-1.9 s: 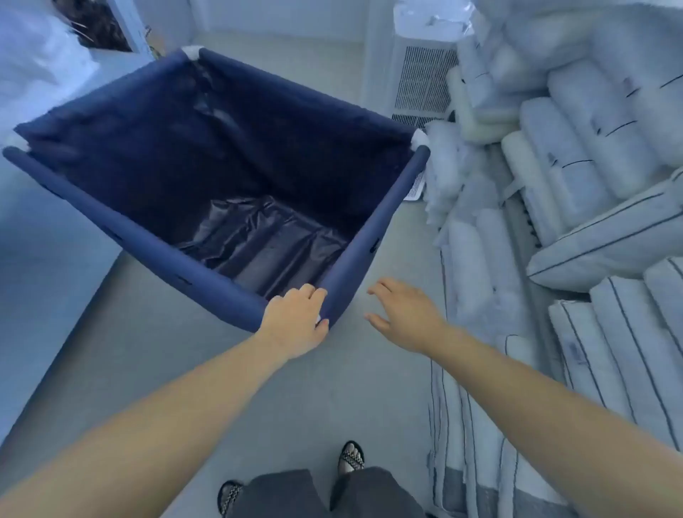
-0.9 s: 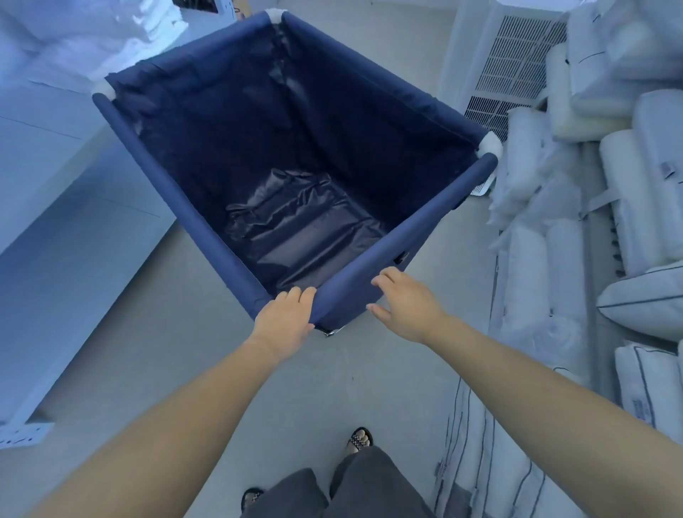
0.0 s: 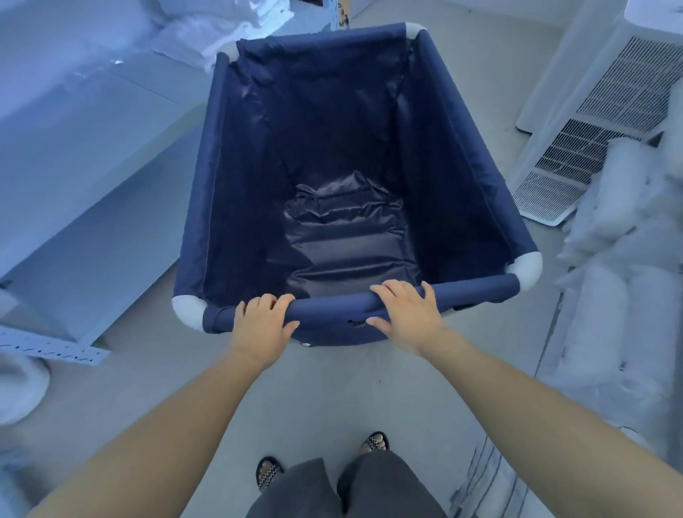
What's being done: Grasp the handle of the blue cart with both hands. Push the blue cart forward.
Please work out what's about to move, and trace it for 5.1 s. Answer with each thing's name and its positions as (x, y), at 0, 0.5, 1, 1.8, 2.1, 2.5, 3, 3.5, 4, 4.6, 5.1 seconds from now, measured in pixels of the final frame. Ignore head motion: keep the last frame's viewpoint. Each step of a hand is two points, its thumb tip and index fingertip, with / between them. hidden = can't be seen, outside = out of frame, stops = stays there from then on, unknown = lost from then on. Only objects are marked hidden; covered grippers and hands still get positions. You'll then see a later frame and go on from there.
blue fabric laundry cart: (341, 182) (314, 199) (256, 226) (211, 226) (218, 199) (222, 170) (197, 152) (157, 149) (168, 140) (194, 121) (231, 95)
left hand: (295, 318)/(289, 296) (254, 345)/(254, 320) (176, 358)/(192, 338) (110, 342)/(130, 324) (118, 308)/(136, 293) (117, 262)/(131, 254) (105, 240)/(124, 232) (73, 227)/(96, 219) (83, 224)/(99, 216) (108, 200)/(118, 192) (150, 162)/(163, 157)
right hand: (369, 316)/(374, 287) (337, 338)/(347, 321) (266, 373)/(282, 354) (188, 377)/(221, 362) (188, 342)/(220, 333) (170, 299)/(202, 295) (156, 276)/(187, 274) (98, 255)/(141, 262) (93, 250)/(131, 260) (125, 228)/(151, 236) (159, 183)/(190, 197)

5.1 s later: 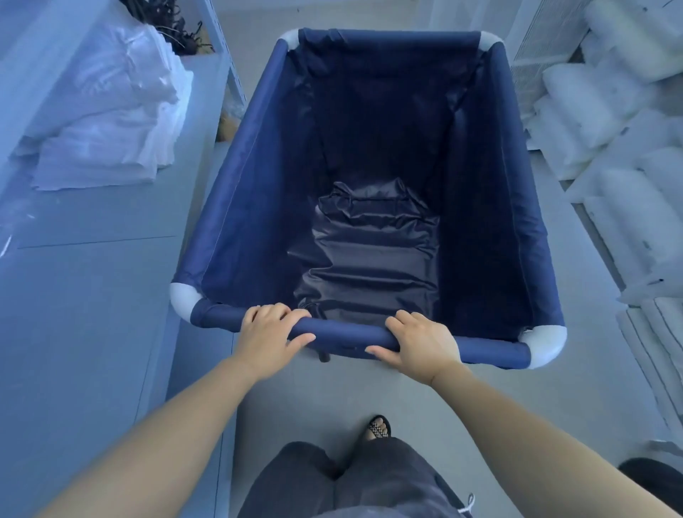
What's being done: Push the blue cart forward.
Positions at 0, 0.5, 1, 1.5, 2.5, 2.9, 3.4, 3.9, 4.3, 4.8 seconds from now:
blue fabric laundry cart: (379, 192) (374, 157) (357, 111) (359, 77) (401, 28) (406, 10) outside outside outside (484, 20)
left hand: (310, 331)/(307, 313) (303, 282)/(302, 270) (294, 220)/(294, 213) (297, 175)/(293, 169) (356, 117)/(349, 117) (368, 95)/(361, 97) (365, 65)/(359, 67) (371, 64)/(364, 64) (405, 86)/(396, 83) (471, 112)/(454, 113)
right hand: (370, 348)/(393, 337) (362, 297)/(386, 293) (353, 233)/(374, 231) (362, 185)/(379, 185) (418, 117)/(428, 120) (426, 95)/(436, 98) (418, 64)/(427, 68) (425, 63)/(431, 67) (466, 79)/(467, 81) (530, 104)/(527, 103)

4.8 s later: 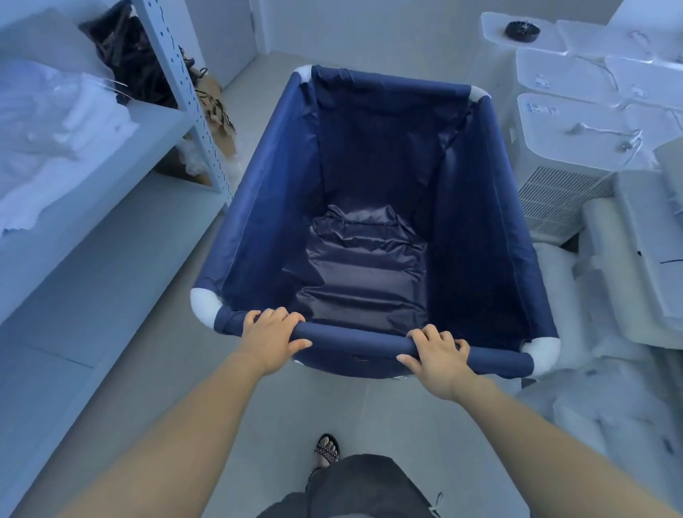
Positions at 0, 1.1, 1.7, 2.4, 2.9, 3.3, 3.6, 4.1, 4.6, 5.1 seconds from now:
blue fabric laundry cart: (377, 217) (450, 363) (477, 341) (424, 247) (390, 200) (387, 165) (391, 138) (388, 102) (370, 62) (366, 41)
left hand: (310, 336)/(301, 320) outside outside/(418, 511) (380, 395)/(360, 379) (344, 322)/(327, 311) (337, 273)/(322, 266) (347, 237)/(334, 233) (354, 188)/(342, 188) (336, 133)/(327, 133) (333, 105)/(324, 107)
right hand: (399, 350)/(408, 339) outside (558, 510)/(547, 478) (476, 385)/(475, 370) (426, 322)/(430, 312) (412, 275)/(417, 270) (417, 237)/(420, 234) (414, 188)/(418, 187) (389, 134)/(393, 135) (381, 107)/(386, 109)

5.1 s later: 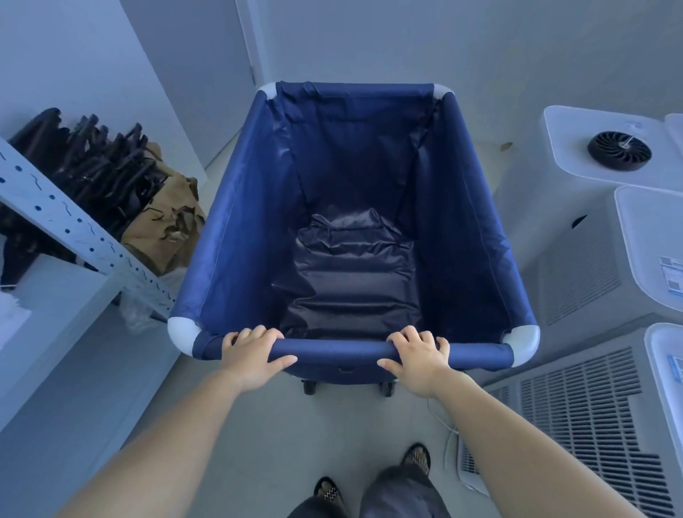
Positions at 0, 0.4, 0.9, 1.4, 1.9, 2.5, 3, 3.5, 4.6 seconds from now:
blue fabric laundry cart: (354, 224) (369, 186) (394, 153) (387, 124) (371, 88) (363, 56) (363, 40) (349, 26) (326, 1)
left hand: (293, 353)/(281, 340) (323, 304)/(310, 298) (376, 260)/(362, 256) (367, 222)/(358, 219) (358, 166)/(349, 165) (356, 127)/(346, 129) (368, 102)/(357, 105) (355, 83)/(346, 87) (334, 50)/(325, 55)
right hand: (379, 355)/(389, 339) (401, 302)/(406, 292) (446, 248)/(448, 239) (433, 212)/(434, 205) (415, 154)/(415, 151) (405, 114)/(403, 113) (409, 89)/(407, 89) (394, 71)/(392, 71) (367, 42)/(364, 46)

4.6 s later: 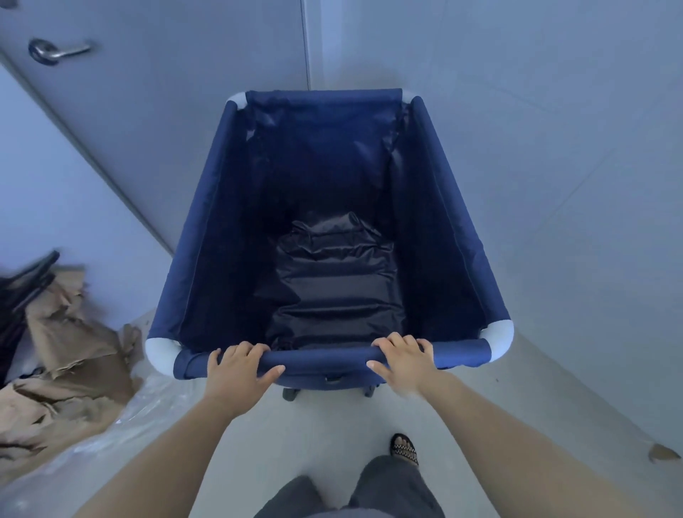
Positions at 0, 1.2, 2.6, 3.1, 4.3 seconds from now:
blue fabric laundry cart: (329, 230) (414, 251) (612, 412) outside outside
left hand: (278, 361)/(268, 348) (403, 400)/(391, 374) outside outside outside
right hand: (370, 357)/(374, 343) (506, 352)/(498, 345) outside outside outside

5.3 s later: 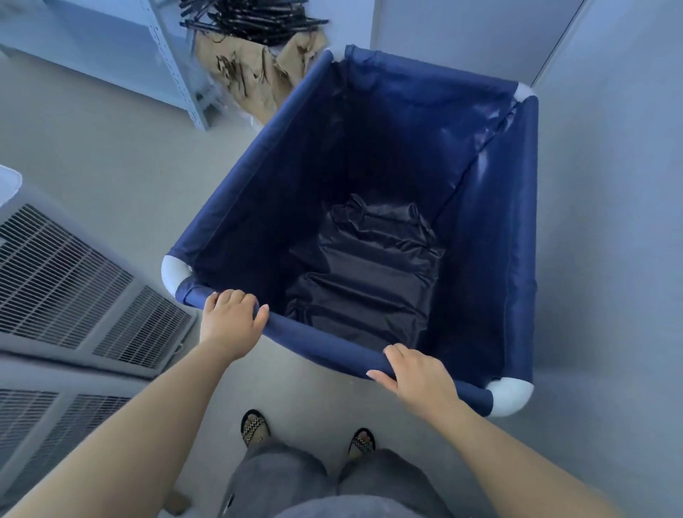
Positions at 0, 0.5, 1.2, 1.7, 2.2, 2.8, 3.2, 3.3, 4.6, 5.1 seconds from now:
blue fabric laundry cart: (384, 216) (401, 231) (409, 263) (394, 290) (391, 264) (359, 253) (320, 254) (315, 254) (366, 153) (395, 109)
left hand: (261, 303)/(253, 311) (279, 332)/(271, 337) (304, 375)/(291, 388) (300, 414)/(281, 431) (298, 384)/(279, 403) (256, 366)/(239, 375) (208, 352)/(194, 360) (202, 351)/(189, 358) (265, 210)/(253, 221) (309, 165)/(295, 174)
right hand: (370, 368)/(394, 365) (402, 392)/(415, 383) (445, 410)/(456, 427) (433, 464)/(449, 481) (421, 431)/(435, 448) (362, 414)/(380, 435) (302, 415)/(318, 439) (298, 414)/(314, 439) (336, 262)/(344, 282) (374, 209)/(381, 223)

